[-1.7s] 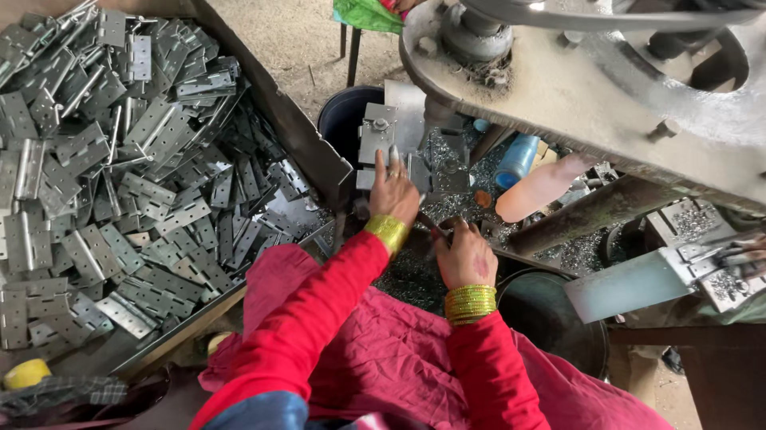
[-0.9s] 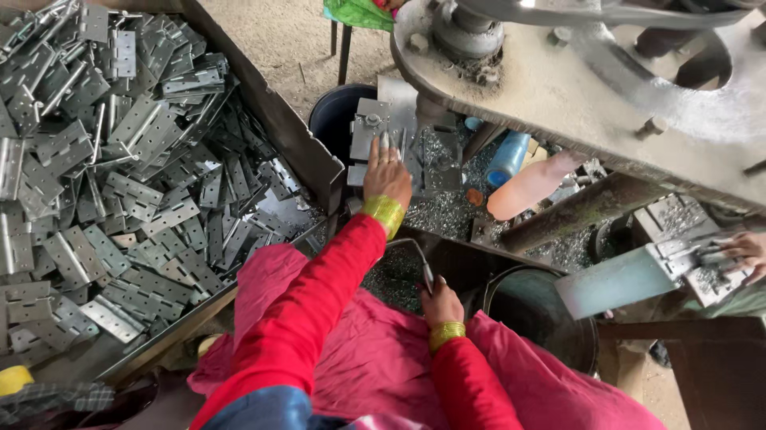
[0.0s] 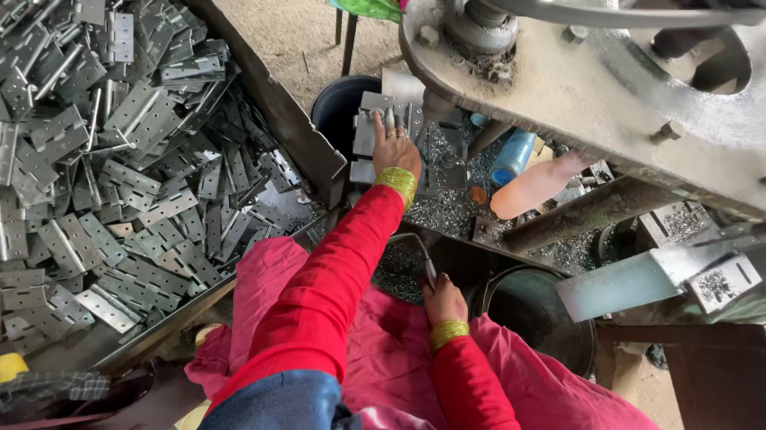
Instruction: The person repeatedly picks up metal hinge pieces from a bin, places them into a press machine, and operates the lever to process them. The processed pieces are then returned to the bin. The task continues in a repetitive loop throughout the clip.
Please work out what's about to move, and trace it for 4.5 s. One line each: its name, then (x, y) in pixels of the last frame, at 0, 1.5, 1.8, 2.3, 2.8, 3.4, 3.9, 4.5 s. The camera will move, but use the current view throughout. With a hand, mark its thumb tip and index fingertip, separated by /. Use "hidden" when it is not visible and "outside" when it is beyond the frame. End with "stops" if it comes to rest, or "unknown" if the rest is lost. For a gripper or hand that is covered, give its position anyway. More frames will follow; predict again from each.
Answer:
bent metal press lever: (425, 253) (415, 199) (418, 202) (416, 206) (415, 221) (426, 230) (425, 249) (429, 236)
steel hinge: hidden (268, 161) (262, 154) (265, 168) (300, 196) (399, 169) (402, 155) (402, 135)
left hand: (411, 145)/(405, 120) (284, 173)/(281, 160) (287, 180)/(271, 141) (287, 198)/(285, 184) (295, 202)/(307, 194) (397, 196)/(391, 194) (403, 183)/(392, 182) (402, 166)/(395, 169)
right hand: (422, 277)/(438, 278) (433, 190)/(447, 190) (437, 192)/(450, 193) (431, 197)/(448, 195) (432, 228)/(443, 226) (431, 240)/(444, 234) (426, 276)/(438, 274) (432, 265)/(449, 265)

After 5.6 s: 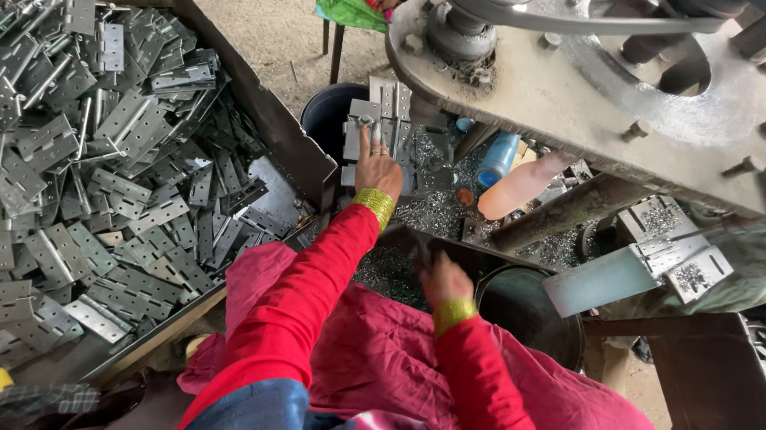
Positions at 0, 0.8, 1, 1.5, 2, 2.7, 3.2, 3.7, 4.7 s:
bent metal press lever: (420, 245) (417, 253) (419, 234) (421, 252) (419, 252) (413, 220) (412, 217) (411, 223) (413, 260)
steel hinge: (394, 136) (392, 121) (390, 127) (391, 134) (388, 137) (399, 150) (393, 173) (389, 177) (392, 151)
left hand: (388, 173)/(380, 180) (394, 151)/(390, 138) (391, 160)/(386, 143) (389, 166)/(383, 151) (388, 162)/(383, 153) (402, 169)/(401, 161) (398, 198)/(387, 174) (392, 202)/(381, 178) (397, 175)/(383, 164)
right hand: (420, 265)/(436, 259) (418, 284)/(430, 279) (422, 261)/(437, 255) (422, 271)/(436, 268) (422, 278)/(434, 275) (420, 225)/(434, 221) (416, 225)/(429, 219) (414, 230)/(432, 220) (413, 281)/(426, 280)

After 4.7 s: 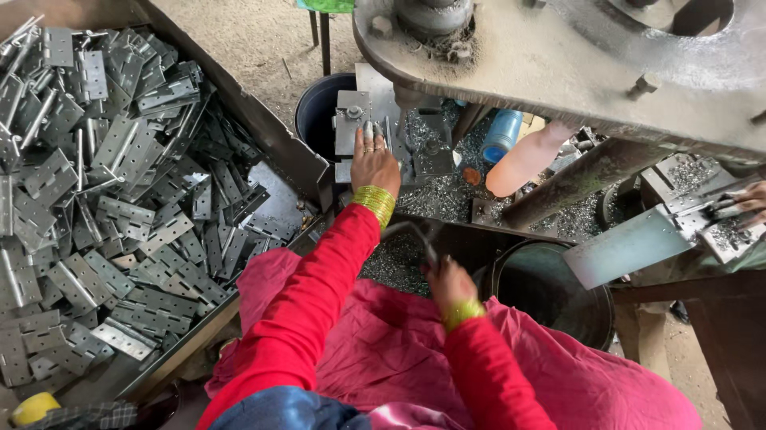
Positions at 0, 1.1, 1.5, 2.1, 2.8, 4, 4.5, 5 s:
bent metal press lever: (424, 242) (426, 244) (428, 231) (425, 240) (409, 194) (433, 206) (422, 203) (426, 223)
steel hinge: (388, 135) (385, 111) stops
steel hinge: hidden hidden hidden hidden (243, 191) (384, 248) (389, 156) (386, 145)
left hand: (396, 159)/(381, 150) (390, 134)/(383, 117) (385, 117)/(382, 98) (386, 136)/(382, 101) (268, 184)/(259, 171) (375, 260)/(380, 246) (399, 176)/(394, 170) (394, 168)/(384, 166)
right hand: (426, 264)/(440, 261) (430, 273)/(445, 262) (430, 252)/(445, 249) (428, 270)/(442, 262) (430, 191)/(451, 172) (392, 263)/(393, 244) (438, 206)/(450, 200) (438, 249)/(445, 234)

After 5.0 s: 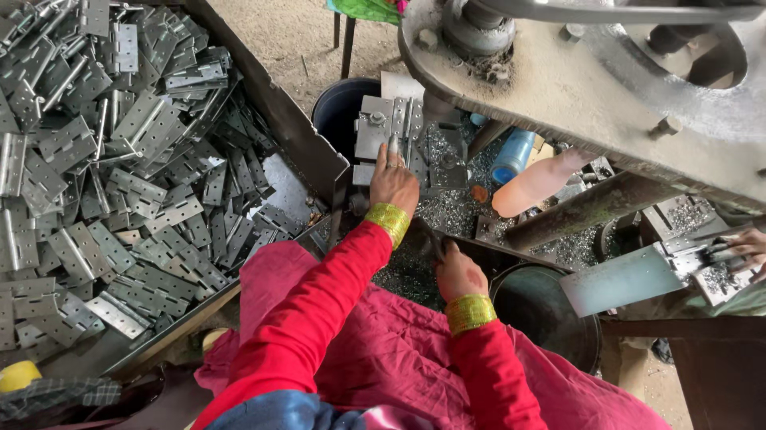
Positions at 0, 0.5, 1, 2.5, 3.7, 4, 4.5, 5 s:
steel hinge: (403, 155) (406, 157) (406, 142) (402, 131) (405, 147) (401, 145) (400, 131) (404, 120)
left hand: (409, 179)/(398, 175) (410, 182)/(399, 181) (406, 174)/(399, 175) (417, 168)/(402, 150) (413, 170)/(399, 164) (410, 173)/(396, 169) (402, 155)/(397, 145) (407, 151)/(404, 134)
right hand: (441, 263)/(449, 249) (435, 264)/(446, 265) (436, 262)/(440, 266) (437, 263)/(456, 251) (426, 272)/(440, 269) (435, 267)/(448, 263) (437, 263)/(449, 261) (437, 263)/(452, 255)

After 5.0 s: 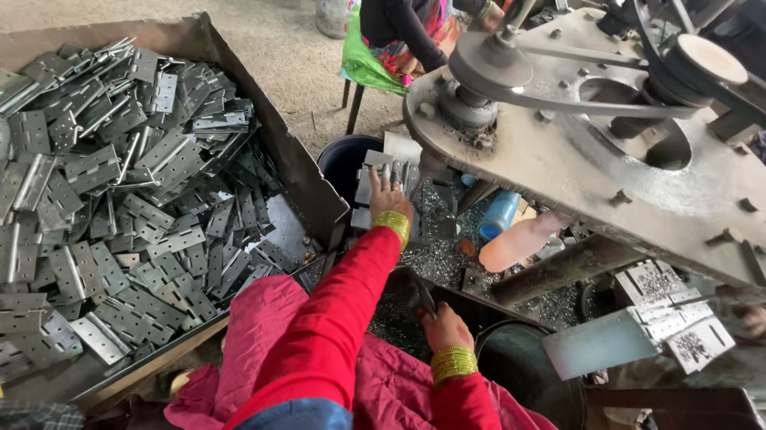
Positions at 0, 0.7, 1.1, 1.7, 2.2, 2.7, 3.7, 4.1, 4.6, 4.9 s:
bent metal press lever: (420, 288) (423, 261) (418, 248) (423, 254) (422, 277) (421, 279) (415, 304) (423, 292) (415, 299) (417, 296)
steel hinge: hidden hidden (144, 219) (151, 280) (385, 213) (402, 204) (401, 192) (402, 182) (402, 174) (401, 172)
left hand: (401, 204)/(400, 189) (339, 243)/(345, 233) (206, 222)/(153, 199) (168, 287)/(163, 260) (379, 219)/(382, 200) (409, 229)/(394, 224) (405, 220)/(396, 212) (405, 208)/(399, 205) (404, 197)/(400, 177) (402, 196)/(398, 176)
right hand: (423, 313)/(438, 307) (438, 283)/(456, 273) (449, 252)/(453, 253) (450, 261)/(452, 255) (438, 309)/(446, 292) (433, 306)/(438, 296) (417, 327)/(431, 324) (424, 318)/(438, 313) (422, 326)/(432, 323) (421, 327)/(430, 324)

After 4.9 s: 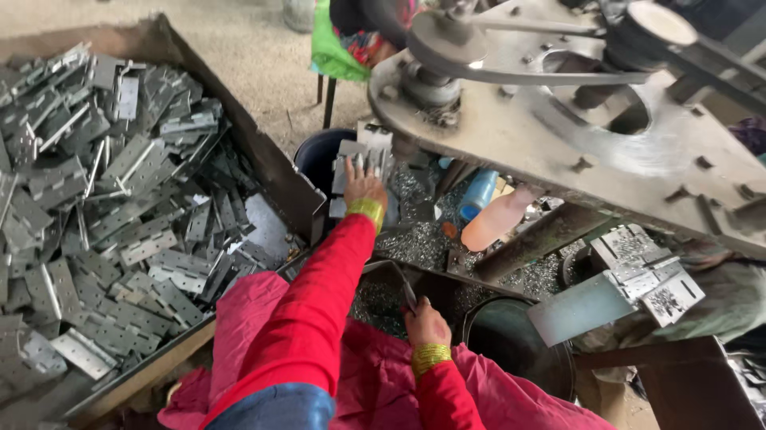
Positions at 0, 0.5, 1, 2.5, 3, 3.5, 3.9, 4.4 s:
bent metal press lever: (403, 282) (400, 270) (399, 271) (403, 278) (405, 279) (403, 285) (402, 232) (405, 237)
steel hinge: (376, 160) (385, 181) (376, 199) (372, 182) (373, 172) (372, 165) (377, 169) (377, 169)
left hand: (379, 184)/(375, 165) (391, 203)/(393, 181) (385, 225)/(370, 220) (371, 205)/(369, 199) (372, 198)/(370, 186) (378, 194)/(375, 174) (271, 270)/(269, 266) (202, 264)/(153, 236)
right hand: (409, 311)/(419, 308) (402, 296)/(416, 278) (406, 303)/(418, 282) (406, 303)/(420, 301) (408, 305)/(421, 306) (405, 316)/(419, 316) (428, 245)/(434, 240) (429, 236)/(434, 237)

